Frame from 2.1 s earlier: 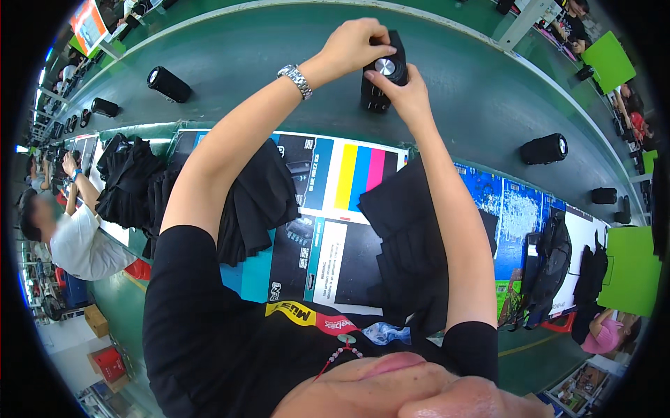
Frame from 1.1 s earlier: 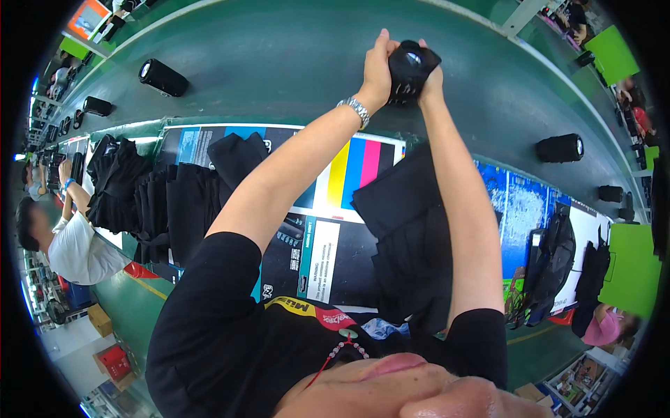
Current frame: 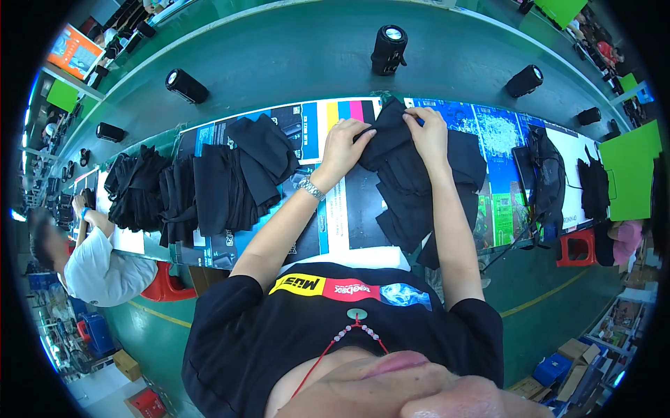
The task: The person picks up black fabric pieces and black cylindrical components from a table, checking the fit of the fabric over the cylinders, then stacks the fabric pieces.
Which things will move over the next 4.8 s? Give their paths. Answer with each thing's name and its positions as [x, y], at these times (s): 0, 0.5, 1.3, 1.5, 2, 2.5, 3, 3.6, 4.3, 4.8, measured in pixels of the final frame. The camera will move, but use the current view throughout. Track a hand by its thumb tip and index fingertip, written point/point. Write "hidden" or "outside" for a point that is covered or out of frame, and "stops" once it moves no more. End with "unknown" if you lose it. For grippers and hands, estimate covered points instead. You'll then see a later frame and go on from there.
black fabric sleeve: [387, 134] [385, 124] [377, 126] [380, 133] [372, 140] [379, 135] [373, 128] [373, 119] [392, 128] [376, 140]
left hand: [371, 136]/[367, 127] [350, 110]/[365, 117] [370, 130]/[357, 99] [371, 135]/[355, 103] [349, 118]/[347, 106] [370, 140]/[366, 112] [367, 131]/[360, 105] [350, 126]/[346, 112] [375, 135]/[383, 134] [356, 124]/[366, 112]
right hand: [408, 116]/[410, 110] [407, 119]/[417, 108] [389, 134]/[397, 130] [385, 135]/[398, 135] [379, 139]/[389, 139] [379, 142]/[402, 146] [374, 141]/[390, 148] [375, 143]/[388, 142] [415, 122]/[416, 118] [393, 136]/[394, 139]

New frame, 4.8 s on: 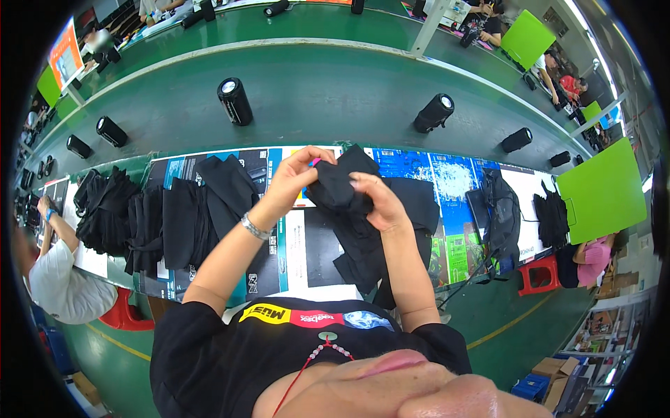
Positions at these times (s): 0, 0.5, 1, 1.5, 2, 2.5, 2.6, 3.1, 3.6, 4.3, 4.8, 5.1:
black cylindrical speaker: [234, 101] [234, 101] [234, 101] [234, 101] [234, 101] [234, 101] [234, 101] [234, 101] [234, 101] [332, 89] [322, 76] [316, 73]
black fabric sleeve: [337, 188] [316, 259] [307, 280] [341, 298] [332, 227] [285, 120] [284, 100] [306, 87] [315, 93] [329, 111] [319, 82] [309, 82]
left hand: [320, 171]/[329, 160] [296, 225]/[305, 233] [258, 258]/[289, 253] [274, 267]/[277, 266] [327, 186]/[324, 188] [271, 112]/[276, 113] [268, 94]/[273, 95] [296, 83]/[299, 90] [315, 74]/[320, 80] [311, 79]/[313, 78] [300, 76]/[298, 80] [287, 72]/[285, 72]
right hand: [353, 184]/[354, 187] [359, 219]/[362, 233] [349, 250]/[354, 248] [339, 263]/[341, 274] [334, 189]/[324, 204] [308, 101]/[304, 99] [303, 86]/[302, 85] [329, 87]/[323, 84] [330, 95]/[325, 95] [340, 111]/[340, 111] [333, 81]/[319, 95] [306, 96]/[327, 79]

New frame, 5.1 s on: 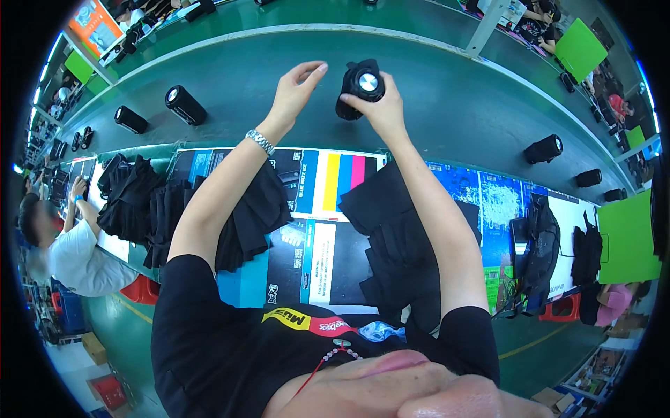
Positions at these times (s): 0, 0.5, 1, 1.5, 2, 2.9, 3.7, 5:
black cylindrical speaker: [360, 90] [363, 96] [374, 103] [387, 103] [391, 107] [486, 137] stops
black fabric sleeve: [353, 84] [364, 72] [374, 75] [388, 104] [390, 114] [483, 140] stops
black fabric sleeve: [371, 199] [371, 199] [371, 199] [371, 199] [371, 199] [373, 190] [382, 196] [423, 213]
black fabric sleeve: hidden hidden hidden hidden hidden [255, 185] [271, 196] [307, 200]
left hand: [328, 67]/[327, 66] [364, 66]/[355, 63] [352, 38]/[351, 41] [373, 71]/[387, 83] [369, 84]/[375, 92] [355, 174]/[356, 170] [260, 173]/[250, 155] [279, 185]/[285, 177]
right hand: [350, 96]/[374, 77] [345, 95]/[370, 86] [378, 84]/[371, 87] [406, 80]/[389, 84] [417, 92]/[405, 102] [398, 167]/[403, 156] [428, 174]/[423, 162] [317, 191]/[318, 175]

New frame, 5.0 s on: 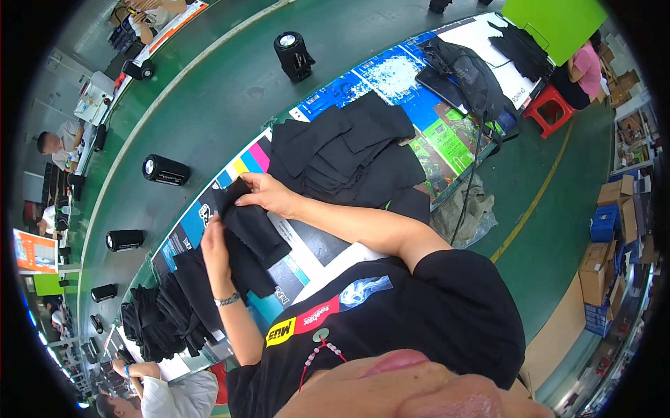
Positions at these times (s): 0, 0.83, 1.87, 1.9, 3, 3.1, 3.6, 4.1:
black cylindrical speaker: [165, 170] [165, 170] [165, 170] [165, 170] [165, 170] [165, 170] [190, 131] [175, 126]
black fabric sleeve: [241, 213] [218, 222] [180, 196] [179, 191] [211, 108] [210, 112] [226, 123] [230, 112]
black fabric sleeve: [267, 238] [278, 227] [231, 178] [228, 172] [259, 116] [261, 115] [271, 117] [278, 115]
left hand: [219, 221]/[221, 213] [182, 220]/[183, 208] [164, 196]/[173, 189] [162, 188]/[170, 182] [186, 116]/[192, 121] [189, 101]/[199, 107] [210, 110]/[211, 108] [185, 95]/[212, 85]
right hand: [239, 201]/[231, 190] [220, 205]/[217, 198] [180, 173]/[181, 173] [178, 165]/[178, 164] [221, 98]/[220, 104] [224, 97]/[223, 102] [236, 98]/[234, 101] [236, 94]/[238, 97]

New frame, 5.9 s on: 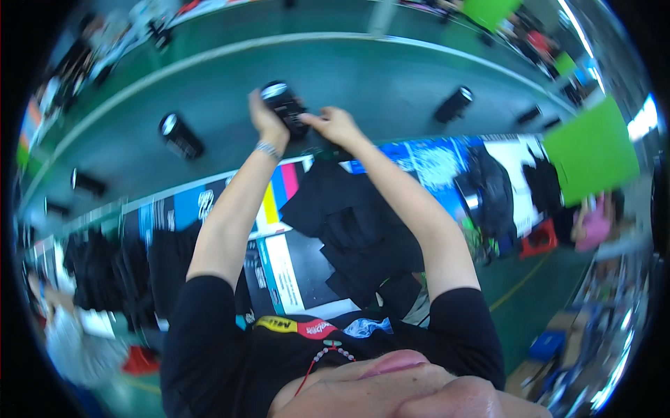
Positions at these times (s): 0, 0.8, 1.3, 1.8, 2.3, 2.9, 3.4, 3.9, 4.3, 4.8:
black cylindrical speaker: [285, 110] [265, 113] [269, 107] [272, 111] [290, 113] [305, 110] [319, 109] [334, 119] stops
black fabric sleeve: [289, 117] [259, 88] [262, 89] [270, 90] [291, 96] [309, 88] [321, 115] [333, 127] stops
black fabric sleeve: [333, 152] hidden hidden hidden [337, 141] [370, 124] [377, 116] [384, 108] [292, 154] [276, 185]
left hand: [247, 91]/[273, 86] [250, 82]/[254, 79] [251, 83]/[247, 88] [277, 81]/[274, 77] [291, 85]/[286, 80] [263, 64]/[280, 69] [293, 82]/[318, 93] [296, 83]/[300, 84] [276, 128]/[279, 124] [262, 186]/[260, 169]
right hand: [293, 120]/[310, 114] [252, 118]/[265, 91] [258, 105]/[278, 89] [269, 92]/[280, 91] [290, 116]/[297, 88] [334, 93]/[332, 90] [326, 84]/[322, 92] [402, 60]/[390, 70] [351, 102]/[329, 104] [277, 180]/[276, 171]

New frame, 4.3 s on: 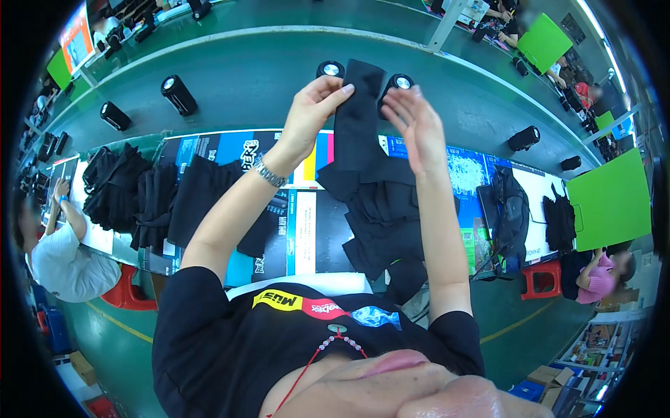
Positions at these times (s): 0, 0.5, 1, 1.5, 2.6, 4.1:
black cylindrical speaker: [330, 76] [330, 76] [330, 76] [330, 76] [379, 96] [366, 86]
black fabric sleeve: [358, 115] [338, 135] [349, 124] [359, 78] [374, 110] [364, 81]
left hand: [353, 91]/[354, 91] [327, 131]/[330, 119] [326, 96]/[337, 95] [342, 65]/[341, 65] [369, 92]/[363, 94] [371, 76]/[366, 75]
right hand: [412, 91]/[394, 90] [340, 133]/[340, 126] [368, 101]/[359, 98] [375, 63]/[374, 63] [396, 107]/[394, 107] [358, 97]/[373, 95]

